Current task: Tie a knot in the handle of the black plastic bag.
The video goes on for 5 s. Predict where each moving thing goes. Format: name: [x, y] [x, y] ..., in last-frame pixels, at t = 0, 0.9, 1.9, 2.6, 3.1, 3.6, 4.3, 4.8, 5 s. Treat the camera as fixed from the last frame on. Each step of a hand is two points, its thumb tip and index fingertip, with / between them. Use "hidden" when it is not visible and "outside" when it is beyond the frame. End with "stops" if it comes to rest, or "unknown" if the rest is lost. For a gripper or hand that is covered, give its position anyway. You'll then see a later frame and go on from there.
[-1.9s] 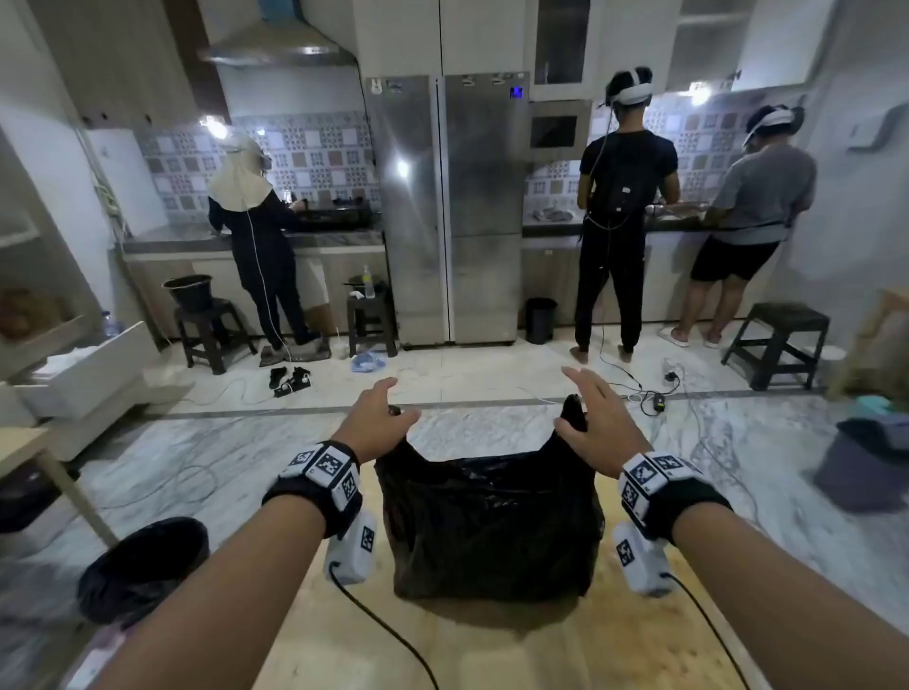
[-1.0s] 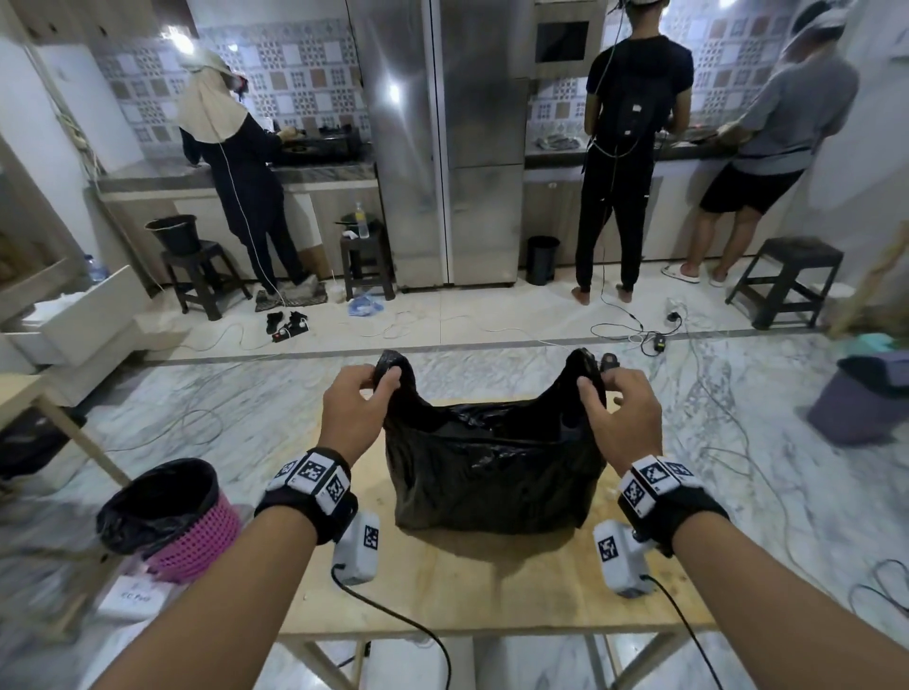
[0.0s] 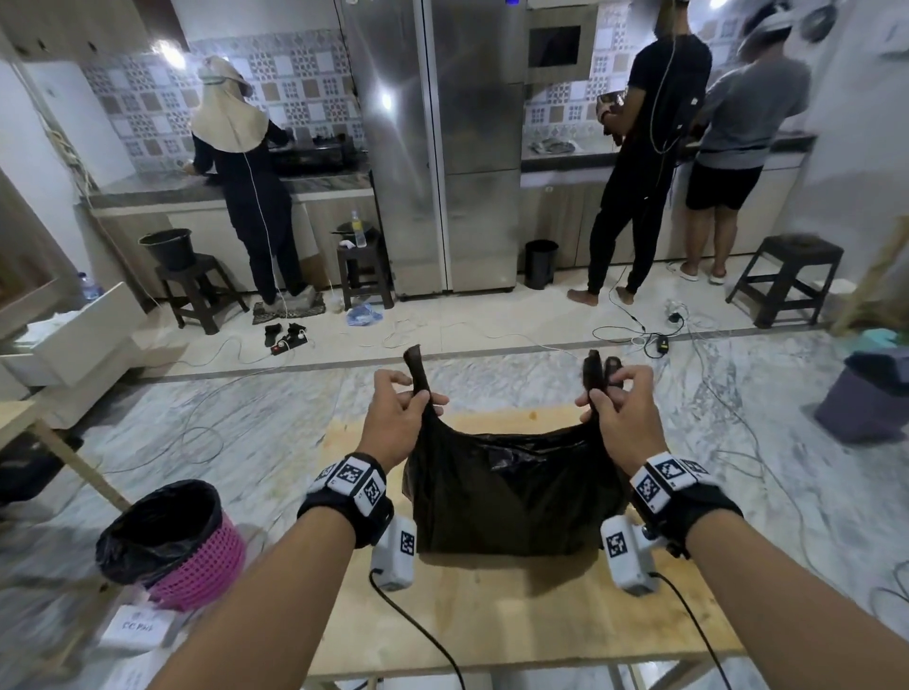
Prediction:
black plastic bag: [514, 491] [521, 472] [521, 484] [518, 480] [514, 468] [514, 478] [513, 474] [517, 480] [520, 479]
left hand: [421, 390]/[415, 383] [478, 405]/[474, 398] [466, 400]/[473, 412] [486, 408]/[497, 400] [439, 389]/[454, 389] [486, 397]/[490, 399] [493, 390]/[501, 394] [491, 391]/[499, 399] [492, 391]/[500, 405]
right hand: [600, 393]/[610, 383] [557, 412]/[561, 397] [558, 379]/[554, 388] [523, 404]/[529, 403] [561, 378]/[566, 385] [522, 392]/[530, 398] [507, 400]/[518, 400] [528, 391]/[528, 386] [533, 361]/[520, 392]

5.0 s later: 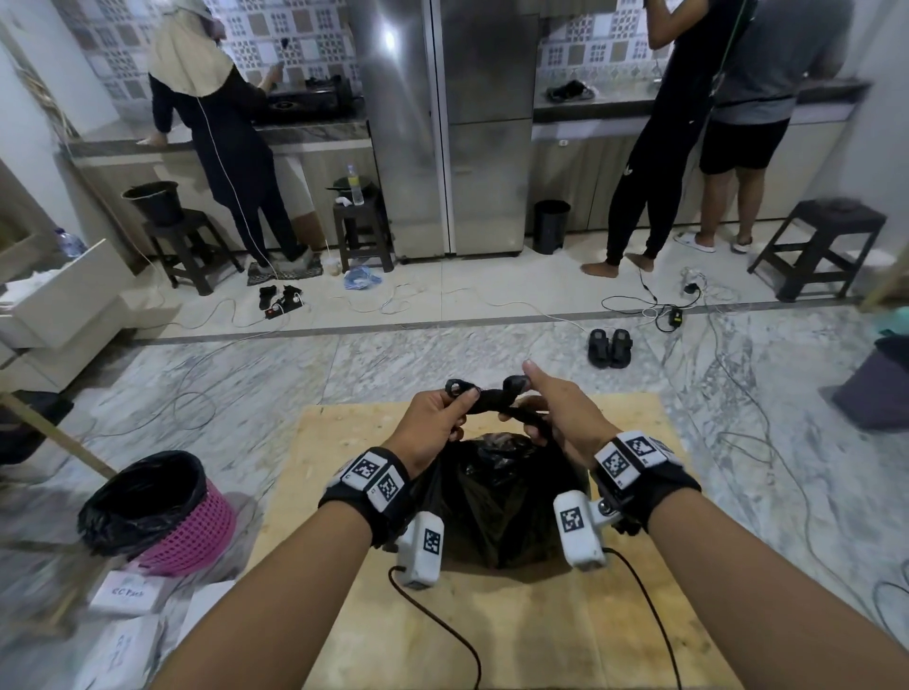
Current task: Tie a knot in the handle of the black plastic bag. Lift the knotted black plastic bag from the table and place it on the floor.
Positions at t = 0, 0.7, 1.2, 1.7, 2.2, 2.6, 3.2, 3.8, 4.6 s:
left hand: [473, 392]/[483, 407] [469, 403]/[479, 400] [449, 410]/[461, 406] [416, 472]/[427, 473] [415, 464]/[424, 466] [413, 462]/[423, 465] [429, 411]/[435, 413] [476, 391]/[481, 395] [459, 383]/[454, 402]
right hand: [522, 360]/[505, 396] [499, 412]/[488, 387] [535, 379]/[533, 382] [585, 424]/[589, 435] [590, 428]/[593, 435] [592, 427]/[593, 433] [560, 372]/[564, 375] [485, 359]/[470, 342] [505, 444]/[493, 415]

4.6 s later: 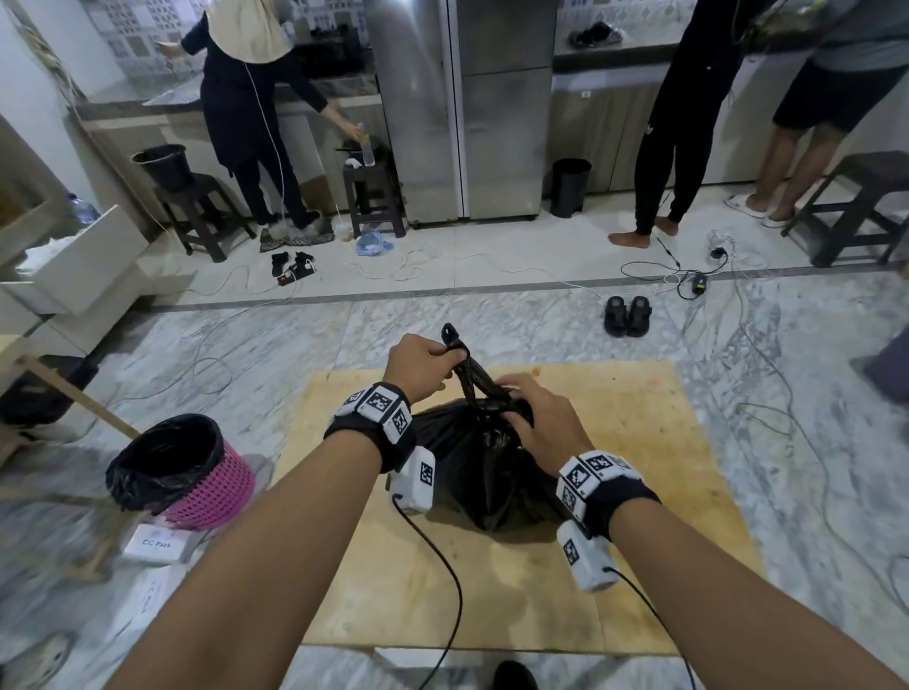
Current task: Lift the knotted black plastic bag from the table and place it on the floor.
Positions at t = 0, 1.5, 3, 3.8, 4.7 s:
black plastic bag: [486, 462] [502, 463] [651, 509] outside outside
left hand: [461, 350]/[456, 369] [489, 467]/[488, 401] [655, 444]/[682, 406] outside outside
right hand: [508, 414]/[496, 383] [518, 455]/[503, 404] [714, 520]/[720, 439] outside outside

